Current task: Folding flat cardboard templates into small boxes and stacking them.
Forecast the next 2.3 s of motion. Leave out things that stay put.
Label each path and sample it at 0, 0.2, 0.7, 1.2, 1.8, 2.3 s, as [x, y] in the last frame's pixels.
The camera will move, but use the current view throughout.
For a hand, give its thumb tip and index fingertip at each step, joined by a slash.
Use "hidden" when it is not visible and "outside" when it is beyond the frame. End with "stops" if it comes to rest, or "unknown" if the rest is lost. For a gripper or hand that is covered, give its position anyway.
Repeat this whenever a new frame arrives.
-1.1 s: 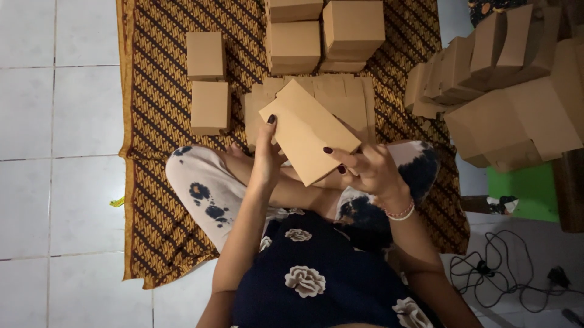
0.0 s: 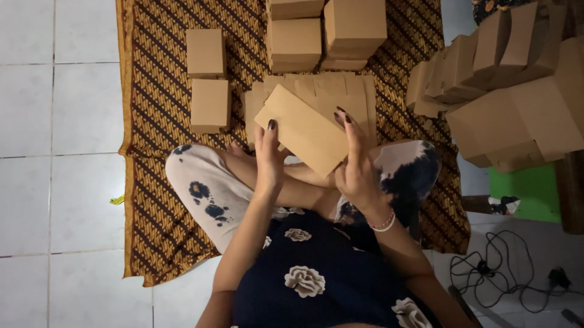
small brown cardboard box: [304, 130] [301, 134] [308, 142] [299, 148] [305, 88] [298, 42]
left hand: [272, 123]/[265, 110] [271, 131]/[261, 117] [241, 142]/[247, 112] [279, 168]/[253, 131] [287, 173]/[285, 167] [289, 173]/[286, 164]
right hand: [344, 157]/[345, 119] [321, 170]/[344, 122] [325, 167]/[328, 167] [325, 176]/[337, 163] [326, 98]/[341, 103] [313, 46]/[326, 57]

